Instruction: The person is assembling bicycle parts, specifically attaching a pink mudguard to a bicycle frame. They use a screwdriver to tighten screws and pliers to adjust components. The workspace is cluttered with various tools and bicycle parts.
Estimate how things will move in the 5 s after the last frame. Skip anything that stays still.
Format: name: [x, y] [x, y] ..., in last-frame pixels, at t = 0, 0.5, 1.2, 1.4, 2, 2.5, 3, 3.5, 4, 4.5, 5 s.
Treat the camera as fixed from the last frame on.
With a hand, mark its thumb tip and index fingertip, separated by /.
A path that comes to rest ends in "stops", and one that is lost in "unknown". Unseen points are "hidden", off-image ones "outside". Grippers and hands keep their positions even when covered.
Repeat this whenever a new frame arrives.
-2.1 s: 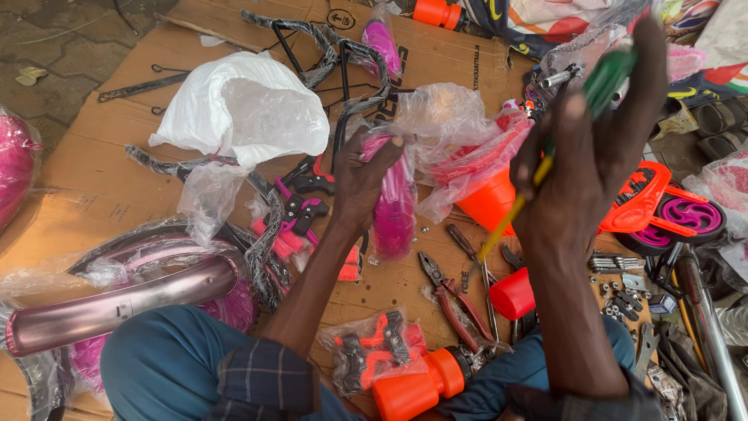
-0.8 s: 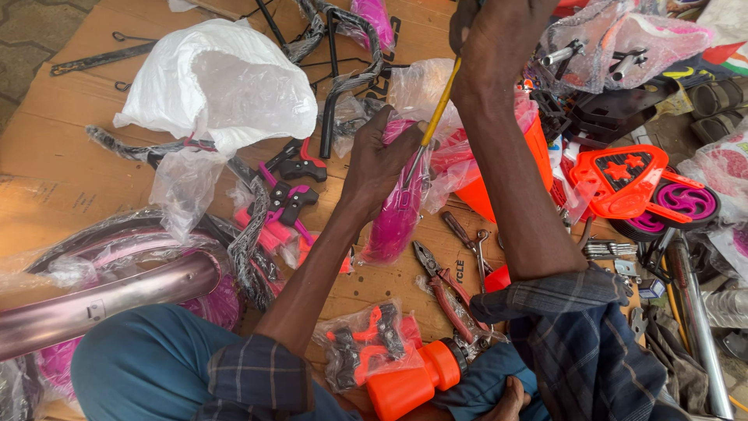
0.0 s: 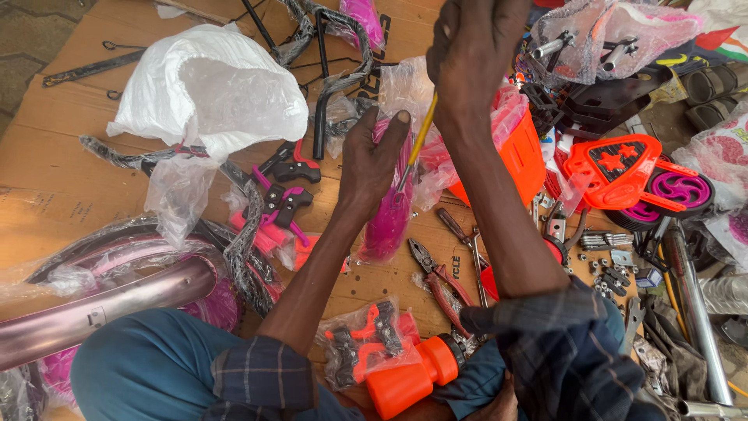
pink mudguard in plastic wrap: [392, 196] [391, 197] [386, 194] [387, 195] [401, 184] [348, 132] [392, 114] [409, 123] [409, 163] [402, 198] [402, 205]
green and yellow screwdriver: [432, 105] [432, 127] [484, 125] [522, 158] [551, 132] [527, 267] [507, 245] stops
red-handled pliers: [438, 282] [438, 282] [438, 282] [438, 282] [438, 282] [438, 282] [434, 273] [451, 281] [472, 259] [472, 270] [468, 278]
left hand: [405, 115]/[408, 120] [403, 114]/[386, 115] [398, 108]/[366, 99] [401, 112]/[372, 102] [420, 207]/[414, 203] [381, 158]/[378, 159] [403, 171]/[382, 169] [409, 171]/[375, 166] [418, 189]/[383, 178] [403, 213]/[393, 204] [406, 223]/[393, 215]
right hand: outside/[470, 9] outside/[476, 22] [541, 48]/[574, 20] [572, 108]/[620, 63] [640, 47]/[695, 18] [446, 241]/[431, 216] [433, 298]/[454, 277] [445, 302]/[441, 285] [488, 281]/[460, 259] [486, 281]/[455, 273] [482, 293]/[444, 291]

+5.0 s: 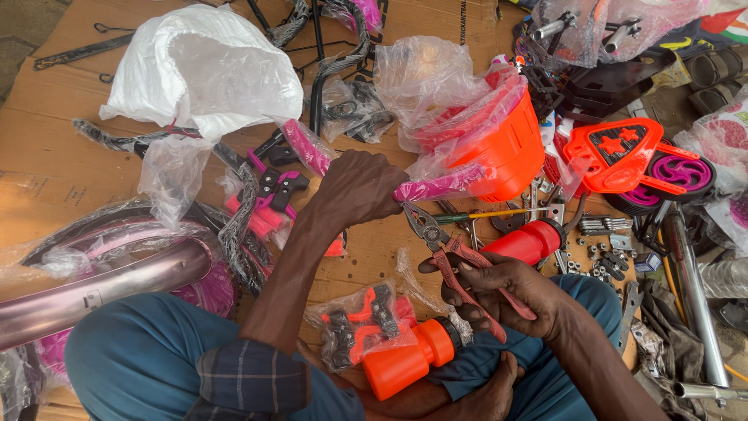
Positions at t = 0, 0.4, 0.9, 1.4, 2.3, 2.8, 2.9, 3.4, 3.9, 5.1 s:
pink mudguard in plastic wrap: [392, 185] [398, 174] [397, 158] [342, 140] [393, 180] [352, 175] [353, 182] [346, 157] [355, 159] [363, 161]
red-handled pliers: [456, 255] [435, 256] [429, 246] [415, 276] [425, 289] stops
left hand: [395, 203]/[382, 195] [394, 185]/[390, 173] [393, 175]/[394, 159] [344, 106]/[338, 108] [428, 200]/[427, 168] [380, 167]/[372, 159] [383, 179]/[378, 165] [378, 171]/[369, 158] [387, 177]/[385, 180] [392, 181]/[392, 185]
right hand: [467, 267]/[432, 267] [431, 267]/[417, 268] [431, 264]/[416, 255] [411, 274]/[424, 233] [416, 130]/[411, 112] [421, 202]/[411, 191] [424, 205]/[413, 193] [412, 210]/[411, 203] [412, 183]/[409, 175] [406, 182]/[402, 175]

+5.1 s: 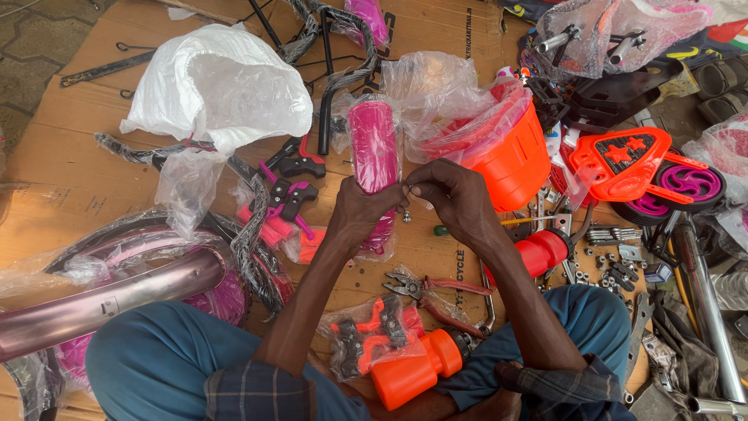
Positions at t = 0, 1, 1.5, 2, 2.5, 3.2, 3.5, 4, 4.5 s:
pink mudguard in plastic wrap: [375, 170] [375, 169] [374, 171] [373, 170] [384, 169] [390, 170] [395, 173] [407, 171] [408, 170]
small silver bolt: [404, 185] [409, 189] [413, 186] [412, 186] [415, 195] [424, 184] [428, 178] [420, 173] [423, 173]
left hand: [404, 189]/[403, 193] [407, 187]/[404, 197] [407, 186]/[404, 198] [404, 187]/[400, 195] [415, 195]/[407, 204] [413, 200]/[408, 206] [418, 206]/[415, 206] [427, 214]/[419, 225] [426, 213]/[418, 224]
right hand: [417, 190]/[414, 183] [417, 188]/[412, 185] [423, 189]/[419, 182] [422, 195]/[410, 187] [430, 186]/[425, 186] [435, 229]/[438, 229] [443, 181]/[433, 176] [429, 178]/[431, 171] [429, 179]/[427, 173]

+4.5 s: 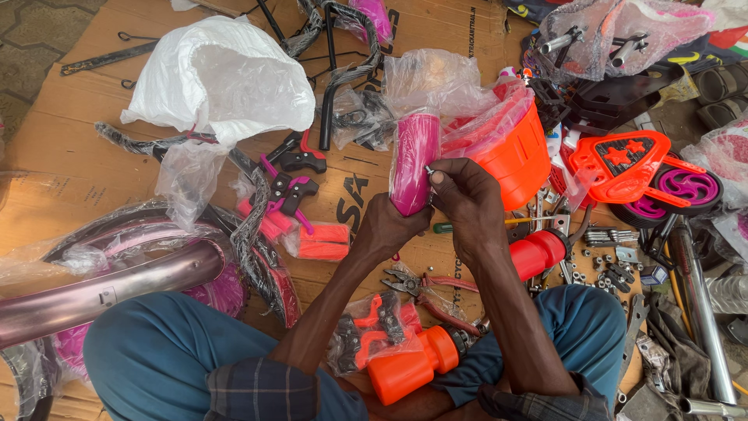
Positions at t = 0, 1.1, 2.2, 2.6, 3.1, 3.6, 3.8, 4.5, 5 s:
pink mudguard in plastic wrap: [414, 167] [416, 153] [380, 250] [376, 247] [366, 245] [366, 249] [367, 251] [377, 241] [377, 230]
white plastic sack: [222, 78] [222, 78] [222, 78] [222, 78] [222, 78] [222, 78] [222, 78] [215, 74] [163, 79]
small silver bolt: [429, 171] hidden [401, 186] [396, 190] hidden hidden hidden hidden hidden
left hand: [431, 211]/[422, 221] [416, 195]/[403, 141] [396, 204]/[406, 197] [398, 195]/[399, 198] [389, 197]/[385, 206] [386, 203]/[382, 208] [384, 205]/[384, 206] [374, 196]/[368, 205] [353, 183]/[360, 183]
right hand: [435, 176]/[432, 171] [411, 155]/[412, 152] [409, 190]/[404, 174] [404, 198]/[399, 187] [401, 190]/[393, 183] [397, 190]/[395, 183] [395, 201]/[390, 193] [283, 96]/[315, 78] [264, 86]/[262, 85]

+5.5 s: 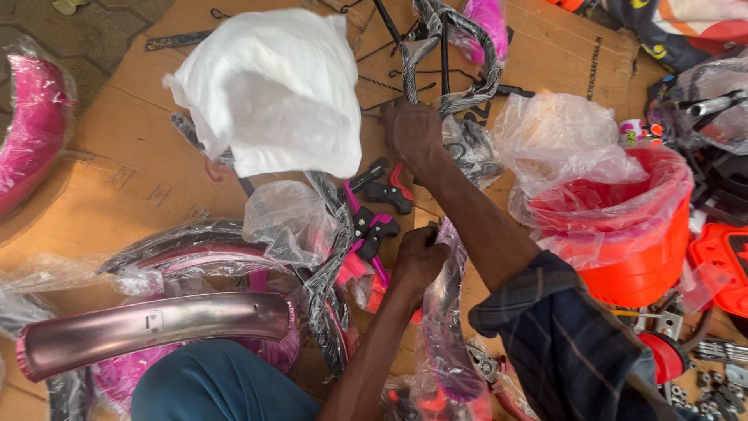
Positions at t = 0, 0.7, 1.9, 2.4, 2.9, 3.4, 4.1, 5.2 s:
pink mudguard in plastic wrap: [444, 306] [448, 303] [440, 299] [437, 287] [439, 298] [427, 303] stops
black wire mudguard stay: [392, 99] [601, 182] [504, 280] [491, 260] [504, 284] stops
small silver bolt: hidden hidden [470, 257] [466, 241] [473, 253] [471, 259] hidden [476, 255]
left hand: [443, 251]/[440, 250] [466, 269]/[474, 263] [466, 258]/[450, 267] [457, 242]/[447, 240] [463, 253]/[455, 259] [463, 257]/[448, 260] [466, 257]/[449, 258] [468, 254]/[454, 259]
right hand: [385, 120]/[391, 115] [602, 222]/[592, 226] [523, 289]/[512, 281] [505, 367]/[506, 349] [536, 291]/[530, 281] [495, 259]/[487, 248] [483, 272]/[479, 260] [488, 275]/[491, 262]

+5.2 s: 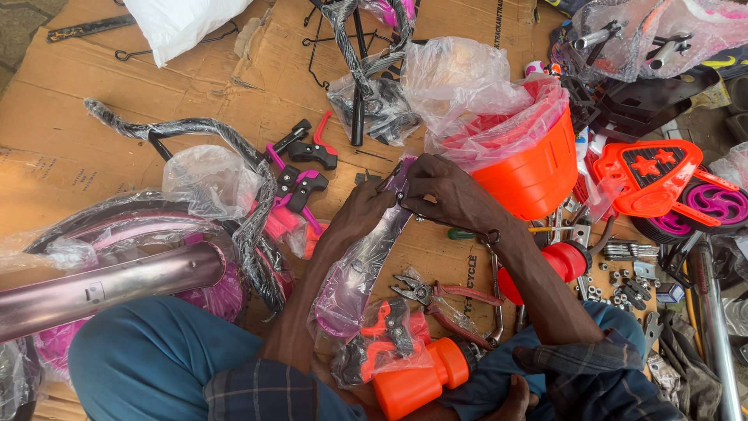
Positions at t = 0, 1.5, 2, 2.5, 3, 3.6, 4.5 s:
pink mudguard in plastic wrap: [363, 248] [365, 244] [366, 241] [368, 247] [370, 240] [378, 229] [425, 193]
black wire mudguard stay: [421, 215] [421, 209] [418, 207] [418, 203] [415, 200] [414, 192] [414, 174]
small silver bolt: [400, 196] hidden hidden hidden hidden [393, 171] hidden
left hand: [391, 196]/[382, 204] [390, 183]/[384, 196] [385, 187]/[388, 189] [400, 194]/[405, 173] [385, 180]/[387, 179] [387, 175]/[389, 169] [472, 245]/[474, 189]
right hand: [407, 208]/[408, 196] [402, 195]/[393, 181] [401, 187]/[391, 173] [386, 193]/[371, 190] [417, 177]/[402, 156] [459, 249]/[469, 209] [485, 162]/[494, 132]

